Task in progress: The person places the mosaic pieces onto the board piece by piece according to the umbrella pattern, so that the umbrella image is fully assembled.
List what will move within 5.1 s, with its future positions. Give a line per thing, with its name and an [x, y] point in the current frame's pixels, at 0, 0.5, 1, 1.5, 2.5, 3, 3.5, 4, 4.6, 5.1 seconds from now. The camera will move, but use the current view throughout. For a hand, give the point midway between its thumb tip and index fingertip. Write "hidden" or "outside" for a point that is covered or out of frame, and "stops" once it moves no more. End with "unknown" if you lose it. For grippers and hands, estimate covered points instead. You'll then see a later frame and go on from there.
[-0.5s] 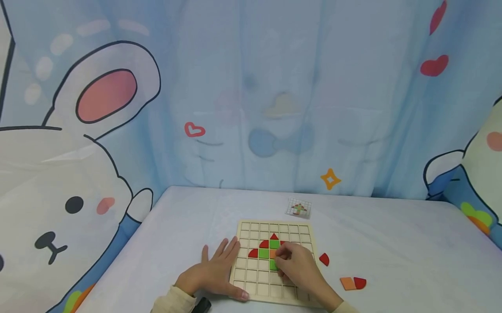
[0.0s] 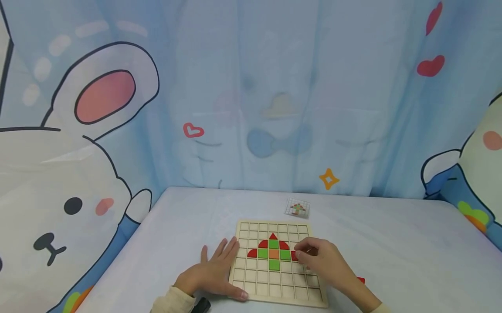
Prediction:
orange square mosaic tile: [346, 282] [346, 282] [346, 282] [345, 281] [322, 271] [304, 271] [286, 274] [278, 275] stops
right hand: [307, 249] [337, 257] [347, 275] [351, 277] [331, 264] [317, 264] [300, 267] [290, 268] stops

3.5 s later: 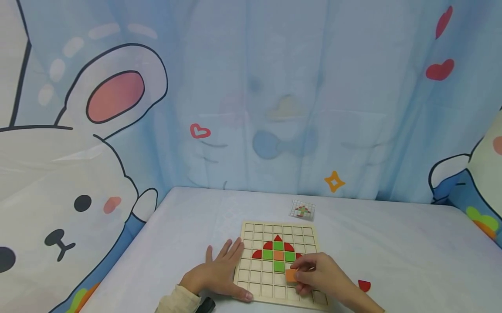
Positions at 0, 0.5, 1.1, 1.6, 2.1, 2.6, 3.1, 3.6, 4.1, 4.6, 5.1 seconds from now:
orange square mosaic tile: [291, 276] [283, 277] stops
right hand: [305, 269] [295, 271] [293, 271] [293, 272] [293, 274] [295, 271] [312, 254] [336, 250] [337, 257] stops

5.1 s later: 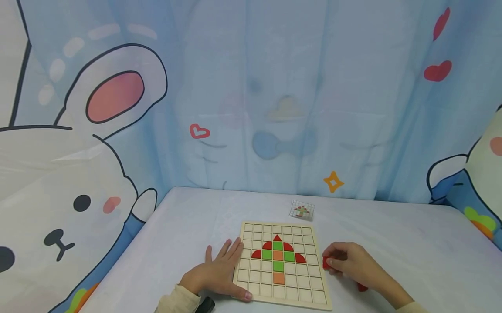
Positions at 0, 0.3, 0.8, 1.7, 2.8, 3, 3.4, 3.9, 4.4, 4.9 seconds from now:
red quarter-circle mosaic tile: [326, 263] [316, 262] [299, 274] [280, 289] stops
red quarter-circle mosaic tile: [362, 287] [362, 287] [362, 287] [362, 287] [362, 287] [362, 287] [362, 287] [362, 285] [360, 285] [340, 272]
right hand: [336, 256] [329, 257] [313, 269] [294, 283] [299, 278] [314, 270] [352, 265] [369, 281] [364, 282] [346, 268]

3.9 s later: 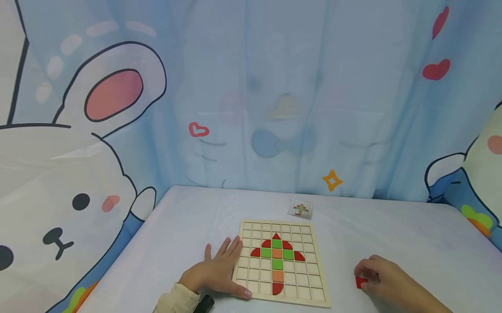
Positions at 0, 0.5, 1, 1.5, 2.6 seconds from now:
red quarter-circle mosaic tile: [361, 283] [359, 282] [338, 270] [304, 259] [264, 285]
right hand: [367, 278] [363, 280] [345, 266] [314, 257] [276, 278]

